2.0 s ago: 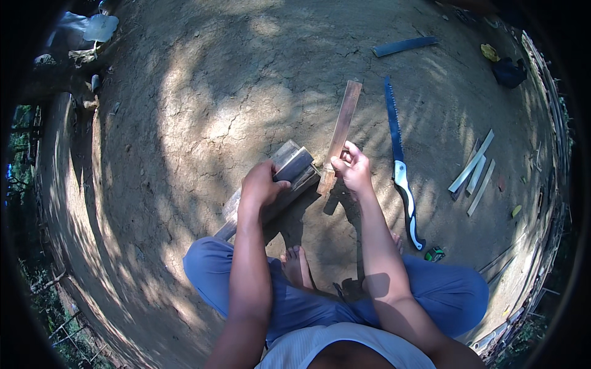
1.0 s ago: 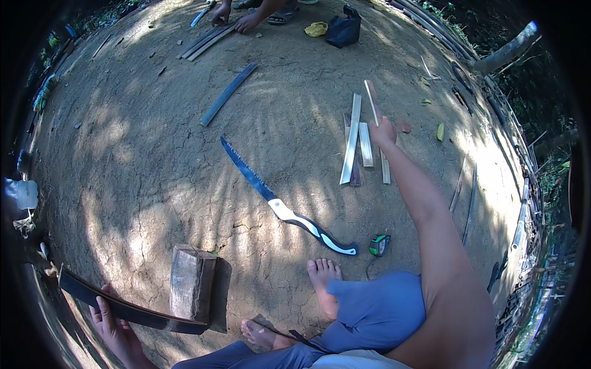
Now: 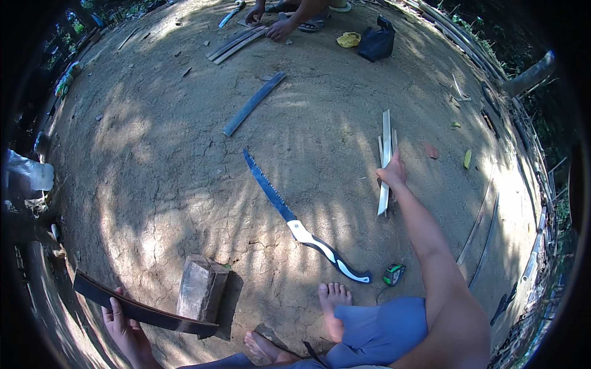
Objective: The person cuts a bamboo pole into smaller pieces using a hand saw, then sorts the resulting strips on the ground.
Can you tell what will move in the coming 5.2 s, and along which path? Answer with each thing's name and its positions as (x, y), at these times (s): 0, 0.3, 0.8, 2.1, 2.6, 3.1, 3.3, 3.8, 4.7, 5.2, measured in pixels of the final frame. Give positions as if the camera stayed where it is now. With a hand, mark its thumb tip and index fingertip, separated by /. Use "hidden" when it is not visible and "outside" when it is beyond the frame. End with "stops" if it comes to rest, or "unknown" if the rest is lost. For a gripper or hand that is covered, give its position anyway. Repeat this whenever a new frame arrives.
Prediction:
dark bamboo slat: (142, 314) (141, 324) (151, 326) (241, 200) (237, 137) (299, 152) (128, 208) (88, 312) (96, 310) hidden
bunch of short pale bamboo strips: (386, 161) (378, 159) (365, 111) stops
long weathered bamboo strip: (477, 221) (477, 221) (477, 221) (479, 243) (473, 234) (506, 193) (495, 106) (94, 238) (74, 254) (70, 292)
left hand: (110, 301)/(111, 292) (109, 312)/(108, 303) (119, 312)/(118, 303) (244, 179)/(243, 181) (251, 121)/(242, 130) (312, 153)/(318, 149) (101, 187)/(160, 146) (58, 316)/(66, 268) (124, 317)/(130, 288) (144, 313)/(151, 287)
right hand: (379, 171)/(398, 147) (374, 164)/(388, 141) (346, 117)/(368, 100) (428, 292)/(437, 289) (443, 264)/(442, 270) (438, 236)/(441, 232) (456, 208)/(446, 170) (141, 302)/(143, 272) (83, 354)/(60, 292) (79, 348)/(79, 319)

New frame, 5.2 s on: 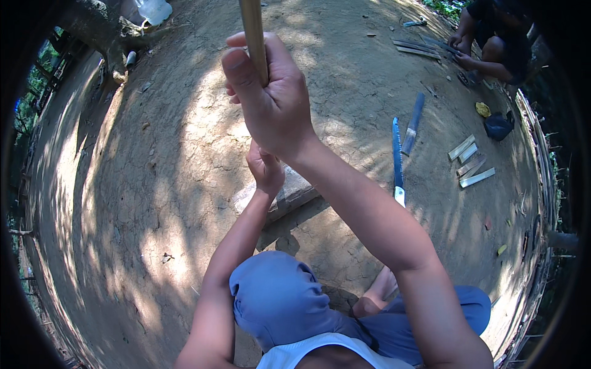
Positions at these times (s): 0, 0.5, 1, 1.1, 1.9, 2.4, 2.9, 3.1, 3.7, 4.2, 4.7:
dark bamboo slat: hidden hidden hidden hidden hidden (267, 129) (270, 187) (259, 191) (279, 184) (274, 168) (269, 174)
long weathered bamboo strip: (254, 42) (226, 34) (203, 37) (187, 45) (166, 66) (318, 48) (361, 131) (335, 148) (360, 136) (349, 112) (341, 126)
left hand: (262, 149)/(274, 140) (280, 150)/(276, 144) (273, 150)/(264, 143) (273, 151)/(264, 142) (271, 157)/(262, 146) (267, 151)/(258, 148) (267, 189)/(262, 181) (272, 186)/(266, 179) (306, 182)/(287, 173) (283, 172)/(268, 169) (279, 178)/(264, 172)
right hand: (222, 64)/(233, 64) (219, 62)/(231, 87) (202, 85)/(228, 82) (207, 97)/(228, 84) (224, 111)/(230, 86) (268, 90)/(279, 76) (314, 149)/(317, 153) (317, 149)/(321, 153) (319, 148)/(323, 153) (437, 206)/(439, 187) (417, 275)/(432, 262)

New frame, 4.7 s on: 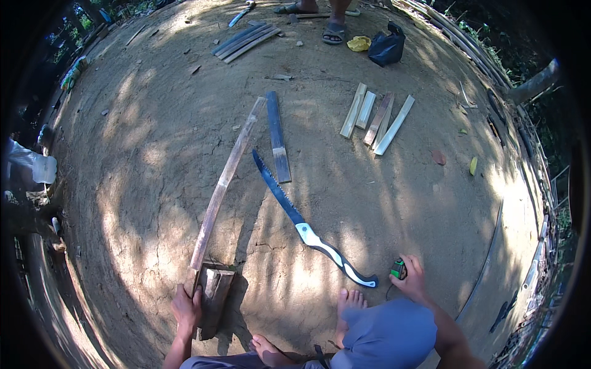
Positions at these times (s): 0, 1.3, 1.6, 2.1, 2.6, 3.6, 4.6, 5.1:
hand saw with black and white handle: (306, 232) (306, 232) (306, 232) (306, 232) (306, 232) (306, 232) (306, 232) (328, 226)
dark bamboo slat: (189, 291) (191, 307) (192, 302) (193, 293) (200, 297) (204, 291) (202, 281) (202, 286)
long weathered bamboo strip: (217, 198) (210, 243) (214, 251) (216, 250) (222, 224) (221, 228) (233, 203) (234, 209)
green and black tape measure: (399, 269) (291, 110) hidden hidden hidden hidden hidden hidden
left hand: (198, 288)/(186, 291) (208, 280)/(195, 280) (214, 277)/(200, 277) (203, 280)/(185, 273) (186, 339)/(188, 334) (176, 324)/(160, 319) (199, 255)/(206, 263) (196, 254)/(206, 261)
right hand: (390, 277)/(399, 255) (215, 256)/(222, 251) (211, 251)/(220, 249) (223, 230)/(225, 231) (207, 251)/(211, 251) (210, 245)/(213, 244) (211, 259)/(220, 254) (337, 248)/(341, 225)

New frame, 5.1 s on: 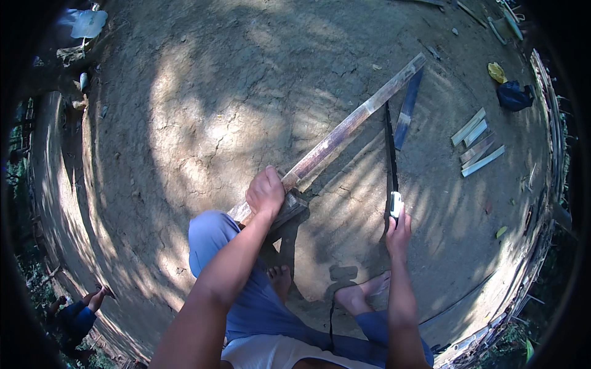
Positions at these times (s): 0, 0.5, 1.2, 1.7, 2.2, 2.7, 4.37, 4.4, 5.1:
hand saw with black and white handle: (395, 200) (353, 225) (317, 197) (331, 213) (358, 252) (359, 260) (351, 245) (346, 238) (356, 256)
right hand: (389, 220)/(404, 205) (362, 243)/(365, 230) (341, 223)/(342, 217) (348, 240)/(347, 234) (357, 261)/(357, 254) (362, 267)/(363, 262) (355, 261)/(357, 253) (350, 253)/(352, 245) (356, 267)/(358, 260)

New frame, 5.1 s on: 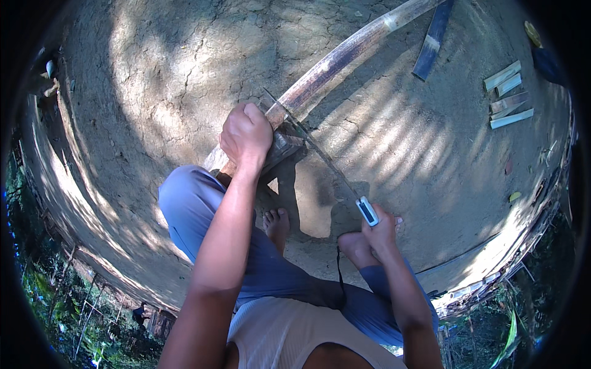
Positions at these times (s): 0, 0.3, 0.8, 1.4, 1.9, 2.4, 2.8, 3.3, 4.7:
hand saw with black and white handle: (363, 204) (305, 136) (335, 169) (333, 161) (338, 171) (438, 168) (429, 203) stops
dark bamboo slat: (238, 143) (234, 141) (234, 142) (240, 139) (239, 140) (232, 133) (227, 146) (327, 136) (469, 44)
long weathered bamboo strip: (328, 67) (319, 64) (319, 69) (332, 63) (382, 67) (382, 67) (382, 67) (382, 67) outside
dark bamboo slat with pale band: (433, 40) (433, 40) (433, 40) (433, 40) (433, 40) (433, 40) (433, 40) (433, 40) (442, 30)
tan bamboo piece: hidden hidden hidden hidden (277, 114) (264, 109) (251, 120) (335, 150) (483, 78)
left hand: (245, 107)/(247, 109) (245, 103)/(248, 108) (244, 108)/(248, 111) (249, 105)/(250, 109) (247, 103)/(250, 107) (251, 86)/(249, 96) (268, 114)/(246, 106) (377, 196)/(431, 148) (311, 24)/(340, 23)
right hand: (362, 216)/(365, 208) (335, 177)/(339, 167) (344, 192)/(346, 183) (344, 186)/(346, 182) (348, 200)/(352, 191) (427, 193)/(437, 190) (427, 215)/(440, 202) (390, 197)/(383, 164) (419, 43)/(436, 33)

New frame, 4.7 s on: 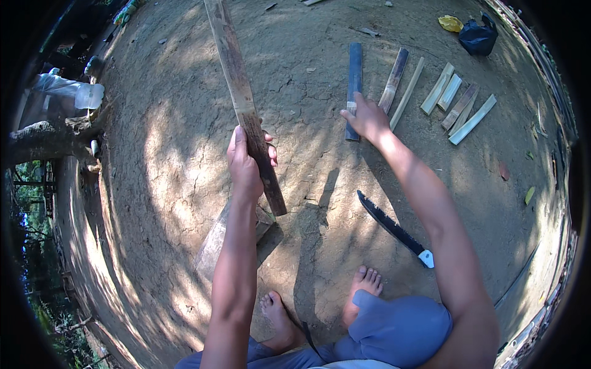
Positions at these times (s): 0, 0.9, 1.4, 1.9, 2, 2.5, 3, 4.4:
long weathered bamboo strip: (243, 101) (105, 147) (121, 159) (148, 125) (147, 108) (139, 104) (115, 177) (220, 103)
dark bamboo slat with pale band: (354, 90) (117, 179) (179, 188) (191, 186) (192, 179) (171, 196) (144, 211) (198, 199)
left hand: (235, 128)/(258, 122) (137, 180)/(143, 156) (161, 210)/(179, 185) (195, 188)/(188, 199) (194, 180)/(190, 190) (211, 180)/(188, 172) (189, 185)/(177, 186) (216, 194)/(203, 195)
right hand: (347, 113)/(360, 97) (198, 202)/(183, 190) (226, 216)/(212, 207) (235, 209)/(235, 206) (238, 208)/(238, 201) (122, 227)/(126, 198) (108, 246)/(127, 232) (170, 157)/(175, 153)

